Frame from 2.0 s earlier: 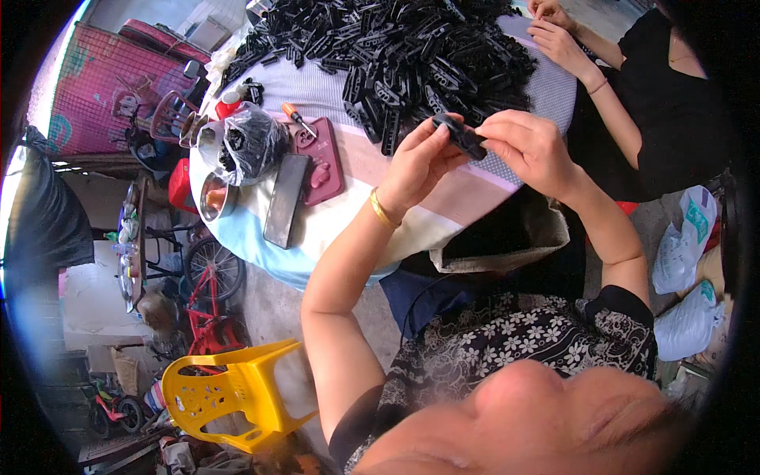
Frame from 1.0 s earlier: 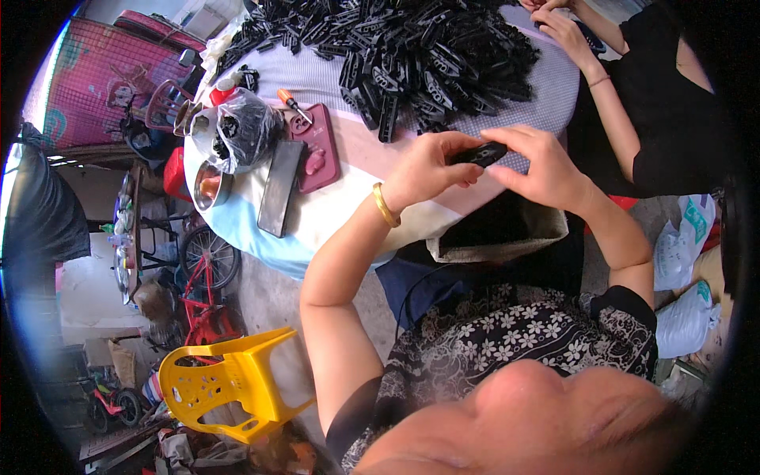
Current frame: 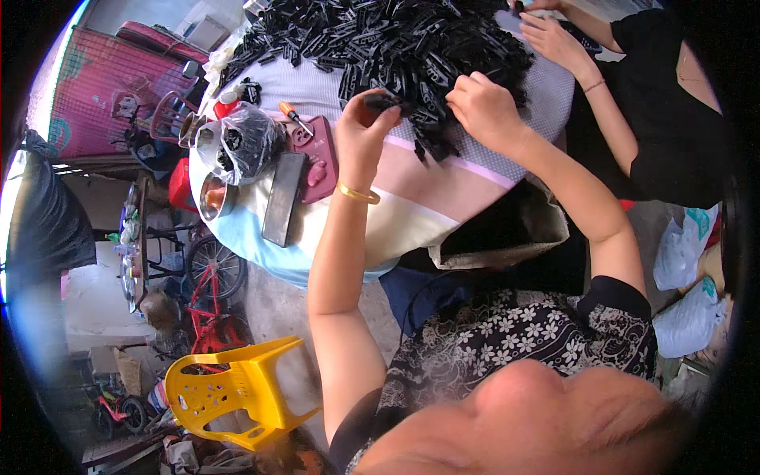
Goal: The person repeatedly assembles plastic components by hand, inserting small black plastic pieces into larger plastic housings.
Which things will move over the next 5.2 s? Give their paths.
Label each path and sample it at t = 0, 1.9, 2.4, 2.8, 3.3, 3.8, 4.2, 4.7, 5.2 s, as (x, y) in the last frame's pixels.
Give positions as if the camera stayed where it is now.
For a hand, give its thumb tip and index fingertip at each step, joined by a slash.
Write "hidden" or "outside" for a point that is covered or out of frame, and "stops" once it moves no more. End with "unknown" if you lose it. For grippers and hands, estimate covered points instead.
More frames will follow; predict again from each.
black plastic housing: hidden (362, 112) (446, 137) (446, 141) (452, 133) (453, 159) (469, 158) hidden hidden
black plastic housing: hidden hidden hidden hidden hidden hidden hidden (385, 103) (366, 99)
left hand: (393, 109)/(386, 94) (375, 122)/(344, 104) (456, 153)/(453, 128) (461, 154)/(455, 133) (442, 121)/(460, 119) (454, 138)/(468, 149) (468, 172)/(469, 143) (402, 105)/(383, 87) (362, 112)/(357, 94)
right hand: (454, 104)/(457, 103) (479, 178)/(479, 156) (483, 135)/(483, 124) (475, 145)/(471, 138) (485, 129)/(483, 121) (484, 154)/(475, 148) (481, 164)/(477, 144) (512, 207)/(508, 193) (463, 114)/(466, 110)

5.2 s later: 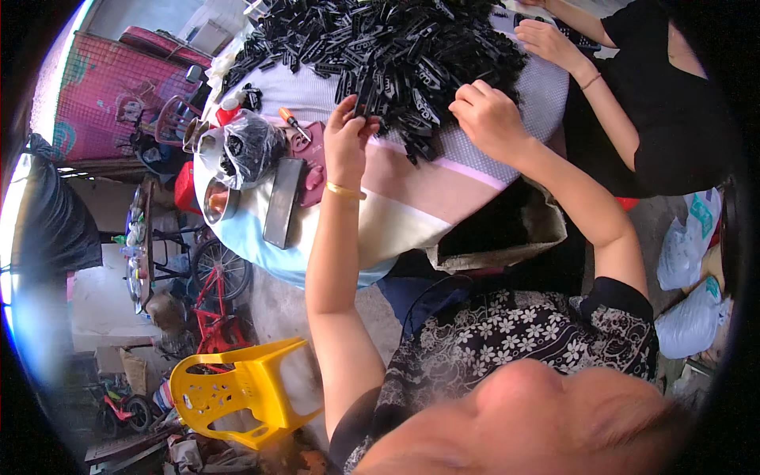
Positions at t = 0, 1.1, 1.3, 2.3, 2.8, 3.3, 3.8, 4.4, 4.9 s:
black plastic housing: (362, 104) (434, 131) (436, 131) (457, 153) (500, 195) hidden hidden hidden hidden
black plastic housing: hidden hidden hidden hidden hidden (400, 127) (437, 135) (445, 142) (457, 146)
left hand: (358, 117)/(354, 99) (434, 137)/(437, 115) (436, 138)/(440, 115) (453, 156)/(464, 150) (465, 172)/(464, 140) (399, 136)/(401, 116) (442, 148)/(434, 115) (449, 149)/(442, 130) (458, 154)/(445, 133)
right hand: (458, 117)/(460, 113) (460, 128)/(456, 119) (458, 129)/(457, 121) (474, 155)/(465, 147) (514, 202)/(509, 183) (461, 128)/(459, 121) (465, 133)/(472, 115) (468, 146)/(466, 138) (472, 156)/(467, 135)

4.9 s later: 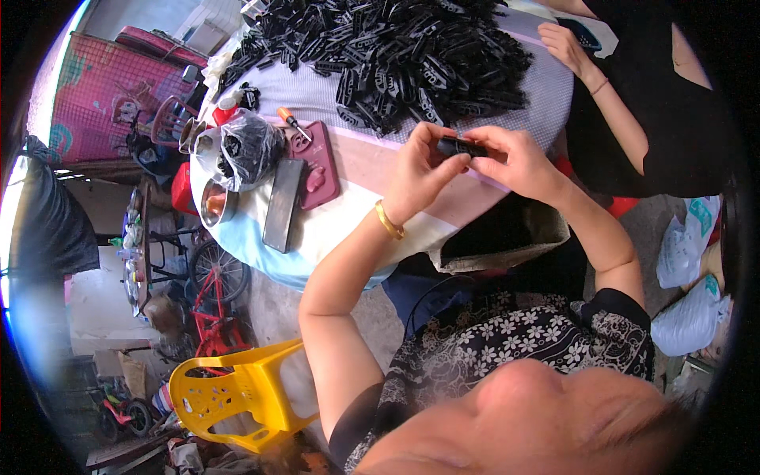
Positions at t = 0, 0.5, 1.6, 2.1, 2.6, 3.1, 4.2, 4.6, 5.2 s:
black plastic housing: (463, 147) (519, 200) hidden hidden hidden hidden hidden hidden hidden
black plastic housing: hidden hidden (454, 153) (464, 156) (457, 155) (463, 157) (519, 196) hidden hidden
black plastic housing: hidden hidden hidden hidden hidden hidden hidden (423, 126) (464, 150)
small black plastic insert: hidden hidden (514, 83) (489, 131) hidden hidden hidden hidden hidden
left hand: (464, 155)/(451, 134) (423, 123)/(404, 126) (464, 163)/(456, 143) (466, 166)/(465, 147) (466, 164)/(467, 142) (452, 140)/(473, 146) (443, 142)/(449, 106) (414, 137)/(419, 112) (469, 164)/(461, 138)
right hand: (478, 157)/(473, 135) (534, 212)/(528, 195) (515, 86)/(517, 78) (485, 140)/(489, 117) (484, 159)/(481, 154) (492, 156)/(483, 150) (532, 202)/(523, 182) (498, 100)/(500, 95) (480, 151)/(482, 144)

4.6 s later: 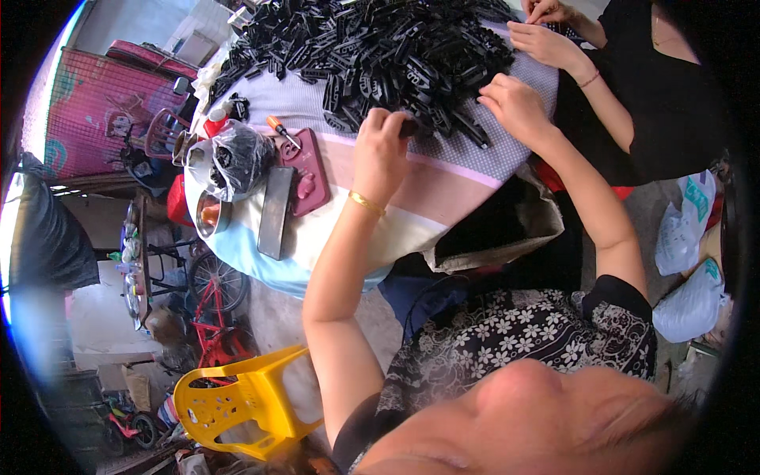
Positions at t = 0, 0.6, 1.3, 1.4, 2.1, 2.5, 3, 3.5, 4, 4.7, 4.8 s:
black plastic housing: (410, 127) (451, 149) (458, 153) (462, 159) hidden hidden hidden hidden hidden hidden hidden
black plastic housing: hidden hidden hidden hidden (413, 126) (411, 125) (443, 143) (442, 143) (460, 156) hidden hidden
left hand: (402, 138)/(405, 114) (456, 162)/(448, 137) (458, 161)/(455, 142) (462, 171)/(458, 148) (407, 138)/(409, 111) (417, 136)/(403, 120) (450, 153)/(436, 128) (451, 155)/(441, 130) (458, 167)/(454, 143) (338, 133)/(343, 114) (334, 133)/(340, 121)
right hand: (484, 97)/(487, 92) (466, 149)/(468, 142) (478, 166)/(472, 151) (477, 170)/(470, 151) (508, 153)/(506, 142) (473, 107)/(478, 101) (471, 138)/(467, 132) (473, 150)/(463, 141) (475, 169)/(466, 146) (510, 121)/(507, 114) (500, 89)/(500, 81)

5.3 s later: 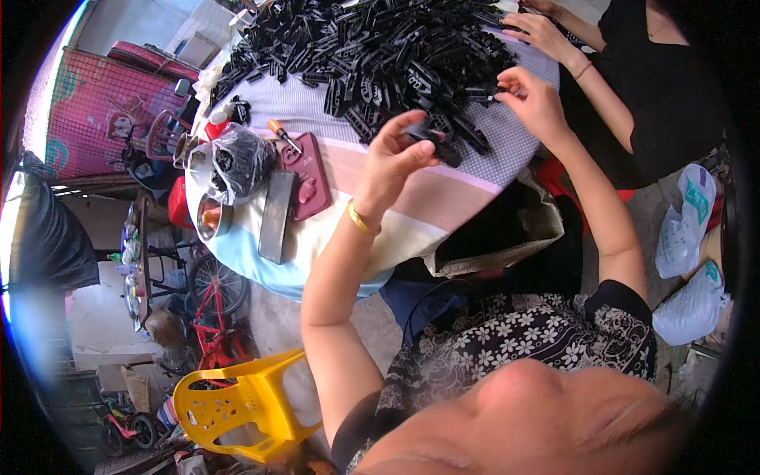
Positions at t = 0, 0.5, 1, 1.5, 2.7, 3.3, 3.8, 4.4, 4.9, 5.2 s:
black plastic housing: (435, 145) (444, 145) (453, 149) (502, 198) hidden hidden hidden hidden hidden hidden
black plastic housing: hidden hidden hidden hidden (439, 146) (447, 161) (458, 161) (513, 219) hidden hidden
small black plastic insert: (496, 91) (454, 138) hidden hidden hidden hidden hidden hidden hidden hidden
left hand: (427, 144)/(423, 116) (443, 153)/(441, 130) (448, 157)/(443, 134) (419, 131)/(400, 106) (444, 159)/(442, 133) (436, 142)/(457, 142) (457, 164)/(466, 159) (437, 140)/(426, 116) (390, 68)/(366, 60) (389, 95)/(373, 85)
right hand: (498, 93)/(501, 84) (471, 153)/(467, 147) (469, 160)/(463, 142) (520, 208)/(512, 191) (464, 153)/(461, 144) (476, 160)/(466, 154) (481, 165)/(472, 153) (525, 220)/(518, 202) (488, 74)/(489, 51) (472, 94)/(462, 78)

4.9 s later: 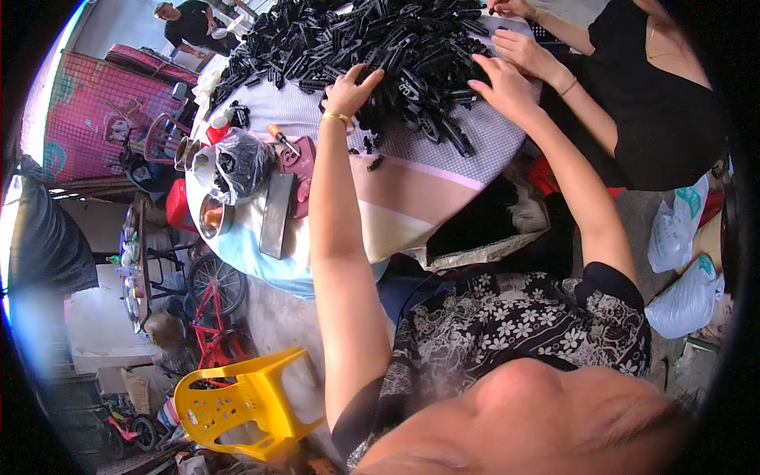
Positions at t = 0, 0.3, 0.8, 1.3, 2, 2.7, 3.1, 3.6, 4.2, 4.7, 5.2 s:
black plastic housing: hidden hidden (358, 104) (444, 131) (449, 137) (496, 202) hidden hidden hidden hidden hidden
black plastic housing: hidden hidden hidden hidden hidden hidden (386, 126) (376, 130) (438, 161) (406, 154) (403, 155)
left hand: (381, 74)/(359, 67) (380, 100)/(365, 90) (362, 105)/(350, 97) (435, 134)/(439, 122) (450, 146)/(450, 131) (400, 137)/(371, 113) (389, 136)/(376, 125) (385, 127)/(374, 119) (423, 134)/(443, 131) (366, 121)/(416, 113) (360, 123)/(410, 107)
right hand: (474, 78)/(474, 57) (458, 98)/(449, 82) (471, 106)/(466, 98) (473, 102)/(466, 93) (469, 146)/(465, 140) (507, 199)/(500, 181) (486, 125)/(484, 116) (479, 123)/(477, 116) (447, 138)/(442, 129) (414, 138)/(414, 133) (418, 154)/(416, 149)

